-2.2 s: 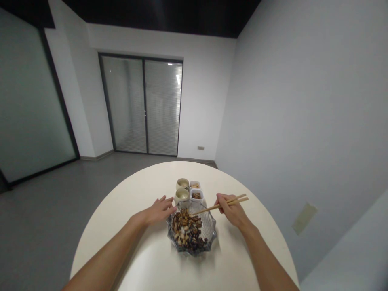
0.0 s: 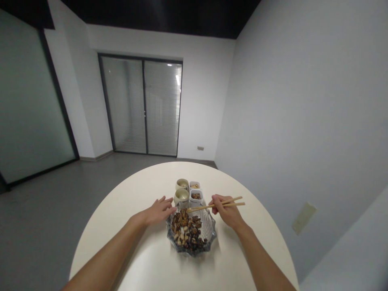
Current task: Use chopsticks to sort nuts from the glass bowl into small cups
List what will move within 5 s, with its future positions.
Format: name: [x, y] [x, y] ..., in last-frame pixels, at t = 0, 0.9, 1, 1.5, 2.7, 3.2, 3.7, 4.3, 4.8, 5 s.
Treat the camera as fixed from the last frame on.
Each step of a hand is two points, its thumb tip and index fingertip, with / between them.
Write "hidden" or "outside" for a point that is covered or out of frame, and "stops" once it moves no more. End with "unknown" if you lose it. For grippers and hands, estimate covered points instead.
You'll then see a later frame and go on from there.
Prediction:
pair of wooden chopsticks: [216, 205] [223, 198] [223, 196] [218, 194] [214, 211] [213, 211] [219, 205] [219, 204] [221, 197] [217, 187]
small tan nut: [187, 211] [191, 191] [194, 186] [194, 187] hidden hidden hidden hidden hidden hidden
pale cream nut: hidden hidden hidden hidden hidden [185, 230] [190, 214] [192, 212] [191, 201] [189, 187]
right hand: [212, 196]/[209, 208] [224, 189]/[216, 197] [225, 188]/[217, 193] [217, 189]/[212, 192] [210, 198]/[206, 213] [209, 199]/[205, 213] [217, 194]/[211, 206] [217, 193]/[212, 204] [219, 186]/[212, 196] [215, 177]/[208, 186]

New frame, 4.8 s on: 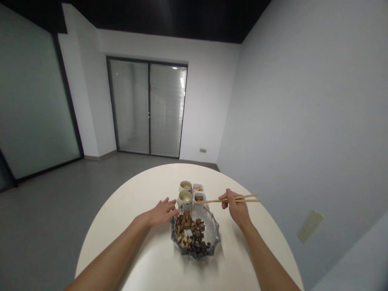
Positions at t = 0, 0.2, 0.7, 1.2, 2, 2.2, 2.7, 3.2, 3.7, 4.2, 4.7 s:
pair of wooden chopsticks: [228, 200] [224, 190] [210, 185] [214, 188] [219, 217] [219, 218] [220, 217] [220, 217] [219, 216] [220, 211] [219, 213]
pale cream nut: [197, 203] [196, 189] [189, 186] hidden hidden hidden hidden hidden hidden hidden hidden
right hand: [226, 189]/[218, 199] [222, 180]/[214, 188] [207, 177]/[202, 185] [212, 179]/[205, 186] [216, 202]/[213, 220] [215, 203]/[213, 221] [216, 202]/[214, 218] [218, 201]/[215, 219] [216, 202]/[213, 218] [220, 198]/[215, 213] [216, 200]/[213, 215]

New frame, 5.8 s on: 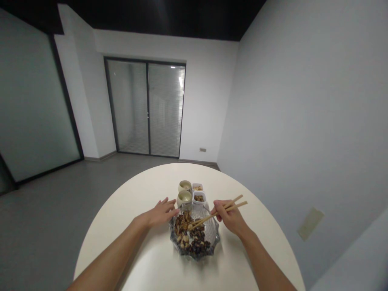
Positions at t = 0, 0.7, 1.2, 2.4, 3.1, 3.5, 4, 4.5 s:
pair of wooden chopsticks: [217, 213] [221, 208] [222, 207] [209, 183] [220, 199] [220, 214] [218, 213] [216, 214]
pale cream nut: [189, 228] [193, 217] [195, 217] [187, 184] hidden hidden hidden hidden
right hand: [214, 201]/[211, 215] [218, 197]/[214, 210] [219, 196]/[215, 208] [207, 174]/[202, 183] [221, 184]/[216, 200] [215, 198]/[215, 215] [214, 200]/[213, 215] [212, 202]/[210, 218]

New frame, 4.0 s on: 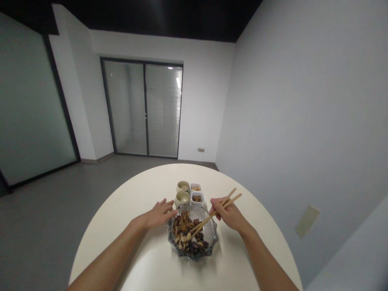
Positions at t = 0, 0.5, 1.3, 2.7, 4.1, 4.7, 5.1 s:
pair of wooden chopsticks: [215, 213] [214, 214] [212, 212] [209, 213] [214, 206] [220, 204] [220, 204]
pale cream nut: hidden hidden [183, 230] [181, 226] [184, 217] [192, 214] [192, 213]
right hand: [211, 199]/[210, 215] [209, 202]/[208, 217] [208, 201]/[206, 214] [204, 205]/[202, 216] [210, 201]/[208, 211] [216, 197]/[213, 207] [218, 196]/[215, 206]

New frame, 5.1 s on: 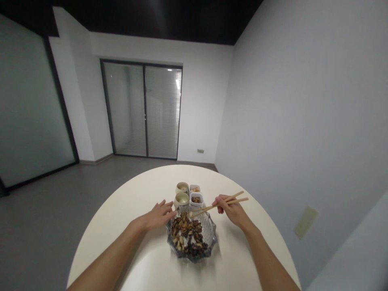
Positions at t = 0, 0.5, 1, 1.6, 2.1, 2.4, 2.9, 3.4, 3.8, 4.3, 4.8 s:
pair of wooden chopsticks: [219, 205] [220, 201] [208, 185] [201, 184] [212, 190] [216, 211] [209, 216] [207, 217] [207, 220] [209, 216] [209, 216]
pale cream nut: [191, 214] [189, 207] [185, 182] [182, 187] hidden hidden hidden hidden hidden hidden hidden
right hand: [217, 197]/[214, 207] [219, 193]/[213, 201] [207, 179]/[201, 185] [196, 179]/[197, 190] [209, 184]/[204, 191] [216, 196]/[211, 211] [204, 205]/[202, 219] [203, 206]/[202, 219] [202, 208]/[200, 222] [205, 206]/[202, 220] [205, 205]/[203, 220]

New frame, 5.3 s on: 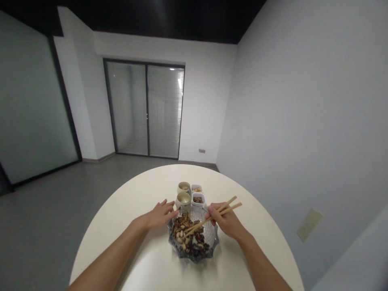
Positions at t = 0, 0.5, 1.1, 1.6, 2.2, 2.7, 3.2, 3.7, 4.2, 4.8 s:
pair of wooden chopsticks: [212, 217] [209, 219] [218, 210] [220, 209] [220, 208] [221, 208] [222, 208] [221, 200] [207, 186] [212, 191]
pale cream nut: hidden [182, 233] [188, 218] [193, 216] [193, 215] [194, 215] [195, 215] [191, 195] [187, 186] hidden
right hand: [208, 206]/[205, 220] [203, 211]/[202, 223] [212, 201]/[210, 214] [215, 200]/[215, 213] [216, 201]/[215, 213] [216, 200]/[214, 211] [217, 199]/[215, 211] [217, 193]/[212, 202] [203, 179]/[201, 189] [208, 183]/[204, 193]

